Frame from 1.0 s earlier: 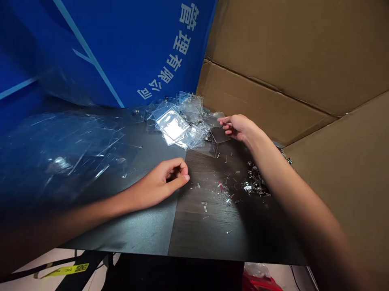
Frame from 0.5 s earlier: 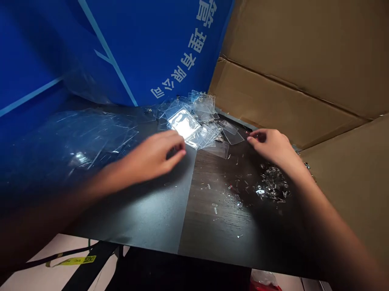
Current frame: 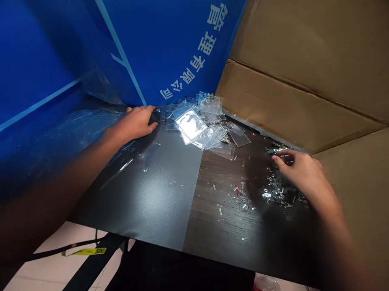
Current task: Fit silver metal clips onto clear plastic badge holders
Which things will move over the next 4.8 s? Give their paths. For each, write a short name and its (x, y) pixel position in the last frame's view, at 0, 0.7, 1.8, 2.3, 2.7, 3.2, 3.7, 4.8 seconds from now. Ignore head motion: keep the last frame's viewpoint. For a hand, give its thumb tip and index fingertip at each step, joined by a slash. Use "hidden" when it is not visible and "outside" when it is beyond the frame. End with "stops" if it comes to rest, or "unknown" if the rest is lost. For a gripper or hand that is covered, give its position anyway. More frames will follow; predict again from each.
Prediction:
clear plastic badge holder: hidden hidden hidden hidden hidden (178, 164) (206, 172) (224, 185)
left hand: (157, 123)/(156, 110) (165, 123)/(167, 120) unknown
right hand: (275, 158)/(275, 156) (271, 159)/(271, 158) (270, 160)/(271, 161) (270, 162)/(272, 161) (267, 169)/(267, 166) (274, 201)/(273, 192) (267, 198)/(270, 193) (243, 175)/(243, 182)

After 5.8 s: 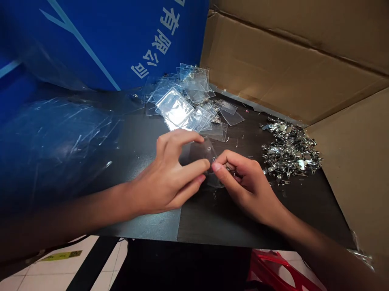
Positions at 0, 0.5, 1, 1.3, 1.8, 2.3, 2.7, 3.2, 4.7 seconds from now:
clear plastic badge holder: (205, 162) (198, 165) (185, 154) (188, 156) (190, 161) (191, 166) (190, 162) (185, 157) (189, 159)
silver metal clip: hidden hidden (213, 158) (211, 159) (208, 166) (206, 170) (209, 170) (207, 170) hidden
left hand: (196, 176)/(207, 170) (203, 159)/(199, 144) (197, 147)/(200, 145) (198, 151)/(198, 150) (201, 163)/(196, 149) (211, 173)/(213, 164) (208, 166)/(212, 162) (212, 170)/(209, 167) (202, 149)/(204, 144)
right hand: (210, 168)/(217, 179) (211, 165)/(203, 162) (211, 160)/(210, 162) (213, 161)/(208, 160) (208, 167)/(207, 163) (200, 177)/(209, 169) (206, 176)/(205, 175) (205, 179)/(209, 174) (200, 177)/(204, 157)

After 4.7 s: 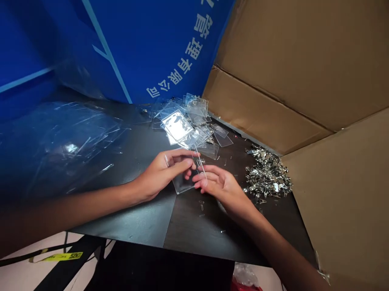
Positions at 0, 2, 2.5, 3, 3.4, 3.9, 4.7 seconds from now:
clear plastic badge holder: (185, 170) (219, 133) stops
clear plastic badge holder: hidden hidden hidden hidden (127, 121) (132, 115) (187, 194)
right hand: (195, 185)/(198, 170) (242, 167)/(244, 159) (246, 174)/(244, 168) (248, 177)/(247, 174) (255, 171)/(247, 167) (259, 165)/(249, 159) (201, 179)/(195, 184)

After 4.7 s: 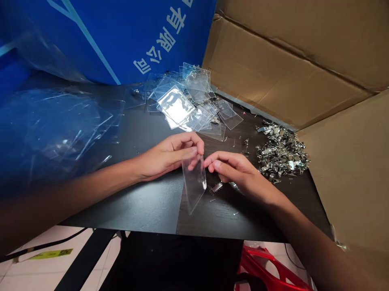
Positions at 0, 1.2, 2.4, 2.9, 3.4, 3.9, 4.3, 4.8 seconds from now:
clear plastic badge holder: (194, 183) (203, 157) (195, 155) (195, 159) (196, 160) (200, 160) (200, 158) (196, 153)
silver metal clip: hidden hidden hidden (220, 173) (209, 167) stops
handful of silver metal clips: hidden (229, 175) hidden (223, 177) hidden hidden hidden (222, 169)
left hand: (207, 151)/(201, 156) (209, 167)/(204, 143) (200, 160)/(204, 132) (199, 161)/(203, 135) (199, 160)/(201, 134) (203, 162)/(201, 135) (205, 161)/(195, 136) (206, 162)/(190, 131)
right hand: (208, 164)/(202, 170) (210, 169)/(209, 179) (212, 160)/(204, 147) (215, 161)/(213, 162) (208, 165)/(203, 167) (205, 171)/(201, 179) (206, 170)/(206, 179) (207, 170)/(204, 176)

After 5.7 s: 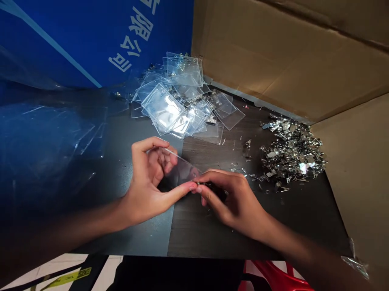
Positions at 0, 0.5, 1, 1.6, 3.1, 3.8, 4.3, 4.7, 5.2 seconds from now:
clear plastic badge holder: (177, 171) (189, 172) (185, 154) (223, 113) (222, 103) stops
clear plastic badge holder: hidden hidden hidden hidden hidden (89, 132) (175, 156) (193, 163) (189, 169)
silver metal clip: (198, 184) (208, 176) (186, 140) hidden hidden hidden hidden hidden hidden
handful of silver metal clips: (220, 187) (229, 185) hidden hidden hidden hidden (236, 186) (214, 186) (222, 184)
left hand: (200, 188)/(169, 153) (178, 160)/(172, 163) (183, 171)/(173, 178) (187, 182)/(177, 192) unknown
right hand: (196, 190)/(190, 193) (201, 181)/(201, 181) (193, 166)/(194, 169) (215, 94)/(217, 89) (238, 155)/(237, 149) (240, 156)/(236, 152) (222, 159)/(213, 161) (211, 177)/(194, 186) (202, 177)/(203, 183)

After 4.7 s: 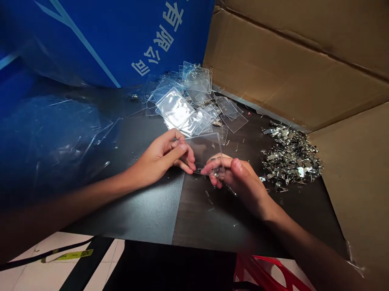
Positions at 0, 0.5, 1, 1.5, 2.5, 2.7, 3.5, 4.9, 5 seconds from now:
clear plastic badge holder: (204, 154) (198, 160) (195, 161) (188, 152) (194, 162) (194, 164) (193, 157) (190, 161) (190, 161)
silver metal clip: hidden hidden hidden (221, 160) (205, 166) (205, 166) (208, 164) (210, 167) (210, 167)
handful of silver metal clips: (221, 174) (228, 174) (225, 177) (224, 175) (222, 171) (224, 173) (231, 175) (228, 177) (228, 177)
left hand: (196, 147)/(185, 150) (201, 179)/(202, 171) (204, 175)/(201, 177) (196, 162)/(206, 151) (198, 175)/(203, 164) (201, 176)/(205, 165) (200, 166)/(204, 160) (206, 173)/(207, 175) (204, 173)/(206, 175)
right hand: (220, 164)/(202, 175) (210, 167)/(210, 173) (205, 173)/(206, 178) (218, 161)/(210, 150) (206, 174)/(209, 164) (207, 173)/(210, 164) (210, 168)/(213, 164) (211, 171)/(214, 173) (210, 172)/(214, 173)

